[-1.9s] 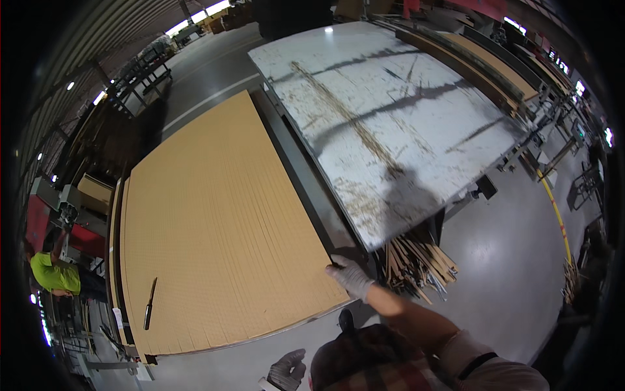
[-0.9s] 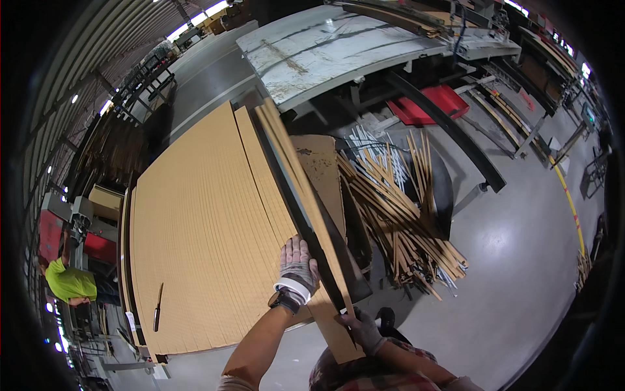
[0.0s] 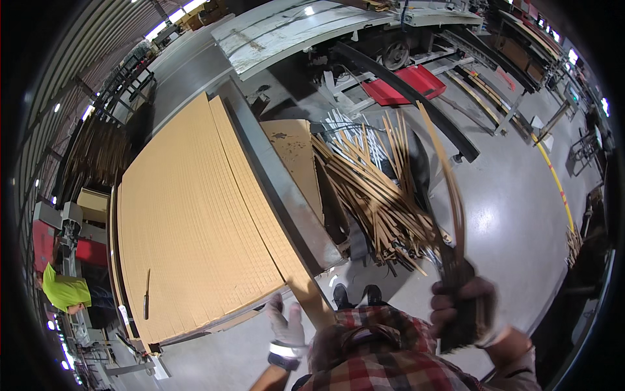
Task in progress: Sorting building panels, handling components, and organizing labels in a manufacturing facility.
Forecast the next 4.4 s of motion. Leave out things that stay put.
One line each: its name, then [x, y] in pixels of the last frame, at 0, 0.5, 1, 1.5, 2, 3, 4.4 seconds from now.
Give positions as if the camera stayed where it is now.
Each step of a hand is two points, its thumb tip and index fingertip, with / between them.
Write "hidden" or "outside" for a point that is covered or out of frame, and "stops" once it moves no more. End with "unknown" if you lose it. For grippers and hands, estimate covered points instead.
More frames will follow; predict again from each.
bunch of thin scrap strips: [451, 210] [359, 148] [355, 206] [355, 206] [355, 206] hidden hidden
narrow bundle of tan strips: hidden hidden hidden [255, 204] [225, 208] [105, 180] [93, 266]
wider bundle of tan strips: [254, 200] [264, 203] [265, 204] [278, 199] [288, 198] [209, 145] [209, 145]
left hand: [295, 304]/[280, 293] [318, 314]/[325, 301] [316, 301]/[319, 293] [321, 296]/[320, 284] [321, 308]/[314, 295] [136, 240]/[140, 219] [95, 255]/[104, 258]
right hand: [467, 291]/[440, 290] [411, 200]/[399, 206] [323, 293]/[329, 282] [328, 316]/[327, 290] [324, 295]/[320, 284] [158, 260]/[169, 225] [123, 355]/[131, 345]

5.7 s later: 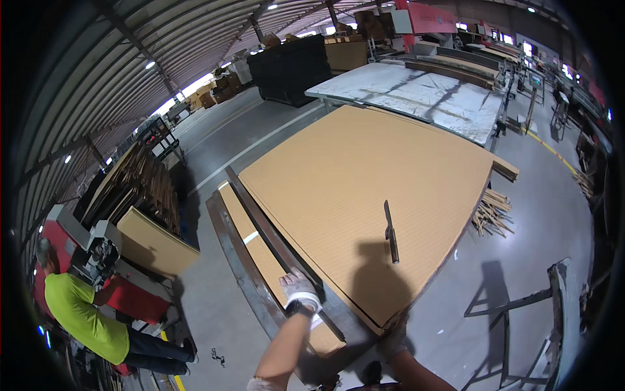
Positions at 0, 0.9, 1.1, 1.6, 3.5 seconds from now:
long dark metal bar: [275, 241] [334, 272] stops
long dark metal bar: [244, 264] [244, 264] [244, 264] [236, 256] [302, 90]
left hand: [313, 282]/[292, 268] outside/[317, 379] outside/[277, 377] [192, 324]/[192, 309] [273, 125]/[276, 122]
right hand: [405, 311]/[386, 304] [280, 357]/[289, 348] [287, 345]/[296, 336] [284, 298]/[296, 285] [299, 103]/[301, 103]

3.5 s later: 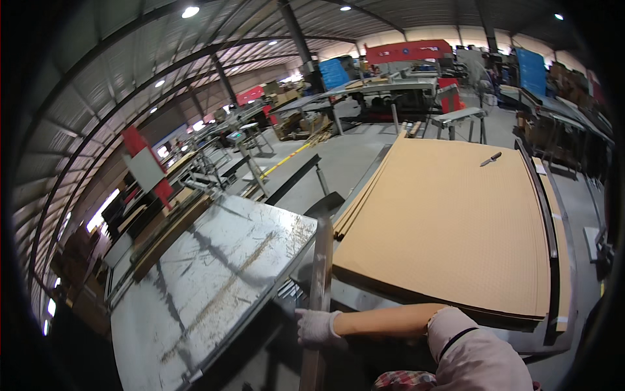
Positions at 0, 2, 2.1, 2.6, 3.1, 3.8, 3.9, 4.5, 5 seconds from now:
long dark metal bar: [318, 303] [283, 243] stops
long dark metal bar: hidden hidden hidden hidden [330, 364] outside outside outside outside

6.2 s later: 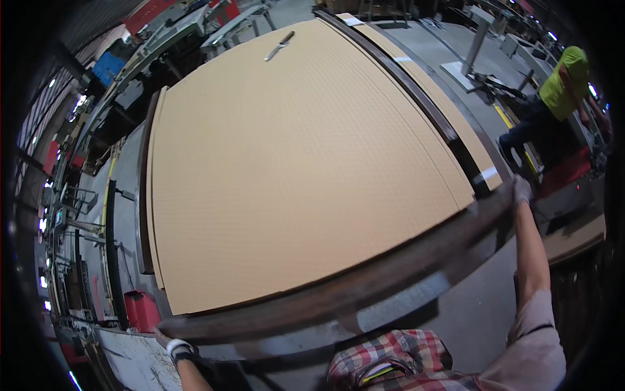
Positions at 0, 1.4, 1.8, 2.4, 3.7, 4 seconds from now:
wider bundle of tan strips: [151, 186] [151, 186] [154, 155] [150, 154] [153, 221] [153, 221]
long dark metal bar: [415, 93] [415, 93] [380, 60] [377, 52] [413, 93] [413, 93]
long dark metal bar: [144, 184] [144, 184] [146, 163] [140, 175] [145, 223] [145, 223]
long dark metal bar: [361, 285] [354, 239] [313, 252] [313, 252] [313, 252] [382, 333]
left hand: [150, 323]/[155, 320] [136, 291]/[140, 291] [146, 232]/[145, 235] [149, 177]/[140, 192] [137, 324]/[129, 325] [171, 360]/[168, 364]
right hand: [516, 172]/[518, 179] [495, 150]/[497, 155] [430, 122]/[439, 111] [400, 88]/[420, 89] [493, 190]/[507, 174] [523, 215]/[523, 212]

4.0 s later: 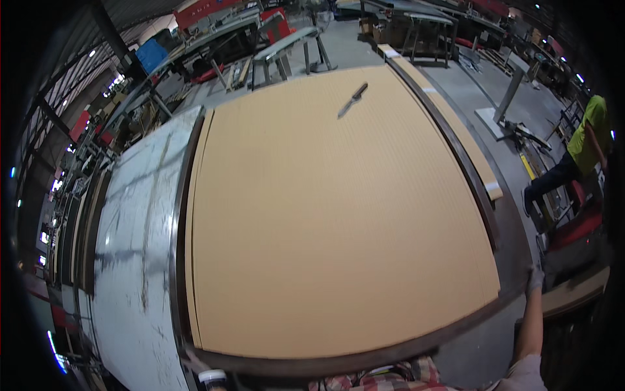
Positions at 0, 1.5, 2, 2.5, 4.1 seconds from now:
stack of large tan panels: [337, 210] [337, 210] [334, 124] [325, 106] [311, 68]
long dark metal bar: [391, 357] [383, 276] [369, 218] [362, 192] [447, 199]
left hand: [184, 349]/[177, 352] [165, 282]/[172, 283] [175, 216]/[186, 217] unknown
right hand: [533, 266]/[533, 263] [522, 197]/[523, 201] [508, 151]/[510, 152] [466, 107]/[468, 110] [519, 155]/[514, 157]

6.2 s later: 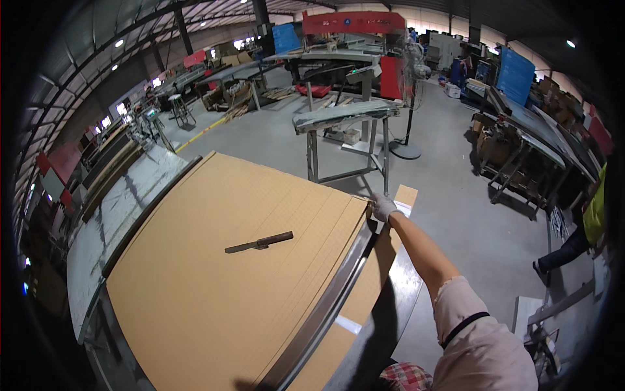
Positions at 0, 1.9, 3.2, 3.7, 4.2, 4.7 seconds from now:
dark-handled knife: [259, 243] [259, 243] [259, 243] [259, 243] [259, 243] [389, 301]
long dark metal bar: [330, 303] [317, 272] stops
white paper label: hidden hidden hidden [350, 216] [349, 232] [349, 232]
small stack of white labels: hidden hidden [371, 179] [358, 187] [351, 182] [349, 173]
left hand: outside [462, 233]/[459, 232] [365, 184]/[361, 194] [354, 197]/[347, 200] [316, 209]/[308, 219] [386, 292]/[390, 300]
right hand: [374, 205]/[375, 198] [471, 248]/[466, 251] [367, 174]/[358, 181] [346, 188]/[346, 195] [340, 181]/[341, 187] [341, 171]/[339, 178]

